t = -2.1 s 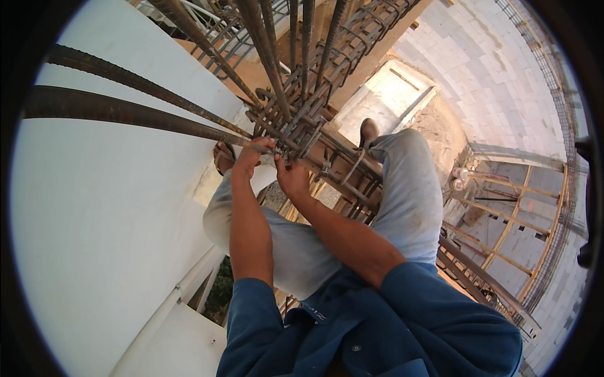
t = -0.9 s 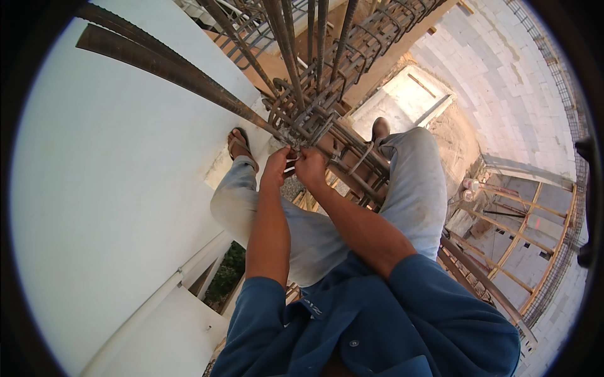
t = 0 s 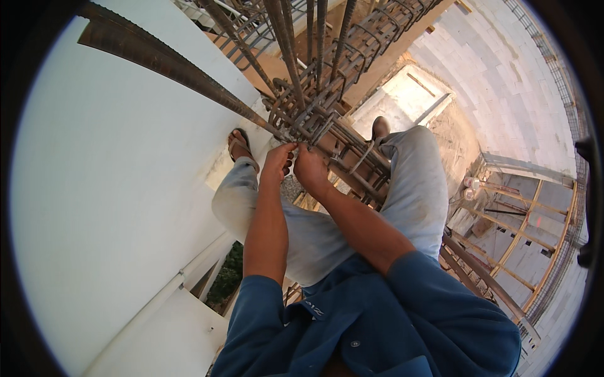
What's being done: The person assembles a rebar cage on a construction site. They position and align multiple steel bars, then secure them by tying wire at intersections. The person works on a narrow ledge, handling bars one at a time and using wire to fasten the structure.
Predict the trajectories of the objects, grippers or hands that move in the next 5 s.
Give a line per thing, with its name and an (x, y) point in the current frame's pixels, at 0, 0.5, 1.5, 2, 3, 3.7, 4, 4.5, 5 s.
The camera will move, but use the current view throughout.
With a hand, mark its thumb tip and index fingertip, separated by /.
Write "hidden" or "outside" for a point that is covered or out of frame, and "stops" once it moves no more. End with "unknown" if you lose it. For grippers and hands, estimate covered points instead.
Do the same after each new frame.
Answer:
steel tying pliers: (336, 156) (336, 156) (337, 160) (345, 149) (322, 192) (315, 178) (306, 179) (306, 183) (311, 179)
left hand: (294, 143)/(294, 147) (285, 142)/(287, 143) (297, 143)/(295, 152) (298, 141)/(294, 143) (288, 145)/(290, 148) (293, 145)/(286, 156) (294, 142)/(290, 159) (305, 151)/(307, 162) (310, 150)/(308, 166)
right hand: (299, 159)/(301, 153) (299, 148)/(299, 150) (329, 170)/(343, 146) (338, 150)/(342, 141) (322, 194)/(318, 189) (308, 174)/(307, 168) (304, 177)/(299, 177) (301, 183)/(301, 190) (300, 184)/(301, 195)

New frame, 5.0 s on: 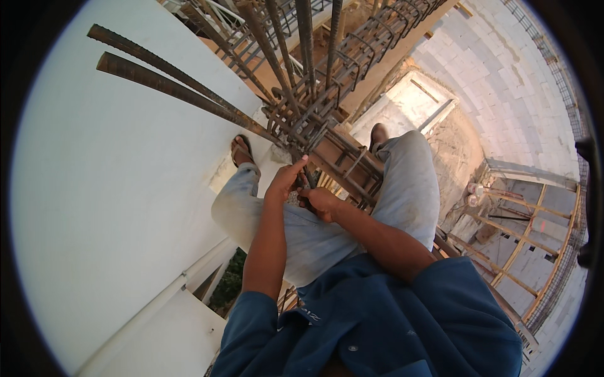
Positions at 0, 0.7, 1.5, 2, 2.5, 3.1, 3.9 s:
right hand: (297, 189)/(298, 198) (296, 189)/(300, 199) (287, 197)/(294, 205) (293, 195)/(295, 200) (284, 204)/(290, 197) (289, 201)/(287, 204) (291, 193)/(292, 199)

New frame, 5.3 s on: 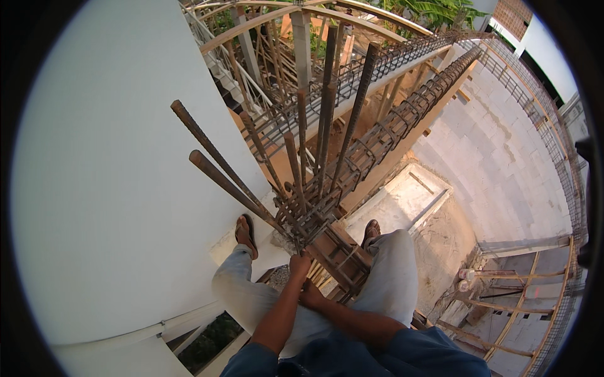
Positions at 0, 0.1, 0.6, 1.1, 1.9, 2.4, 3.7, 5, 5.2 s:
steel tying pliers: (305, 278) (304, 272) (300, 270) (305, 273) (302, 268) (302, 277) (357, 236) stops
thin tie wire: hidden hidden hidden hidden hidden hidden (272, 266) (347, 220) (336, 205)
left hand: (304, 248)/(307, 263) (306, 247)/(308, 263) (299, 245)/(305, 255) (305, 246)/(303, 257) (274, 241)/(288, 242) (283, 249)/(292, 242) (263, 248)/(265, 249) (335, 218)/(330, 218) (325, 218)/(313, 203)
right hand: (292, 286)/(298, 280) (292, 285)/(300, 285) (291, 277)/(291, 283) (295, 283)/(300, 286) (298, 281)/(299, 292) (311, 284)/(300, 297) (359, 242)/(360, 236) (357, 218)/(357, 217) (352, 200)/(351, 199)

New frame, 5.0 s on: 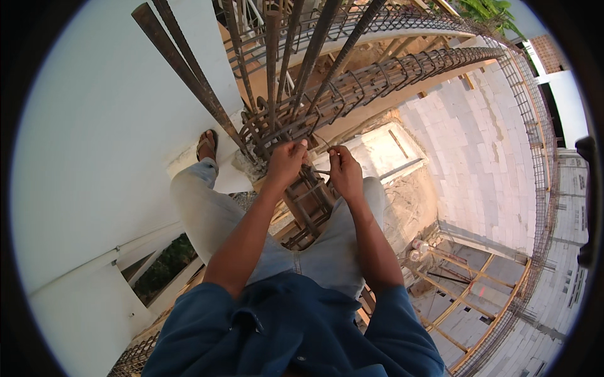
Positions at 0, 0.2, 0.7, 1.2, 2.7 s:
thin tie wire: (318, 149) (310, 131) (296, 118) (285, 114) (286, 118)
left hand: (305, 144)/(300, 144) (295, 143)/(285, 124) (292, 132)/(285, 114) (284, 121)/(285, 115) (279, 125)/(277, 118)
right hand: (330, 150)/(330, 149) (328, 130)/(328, 129) (306, 115)/(308, 112) (296, 117)/(294, 112) (293, 136)/(293, 121)

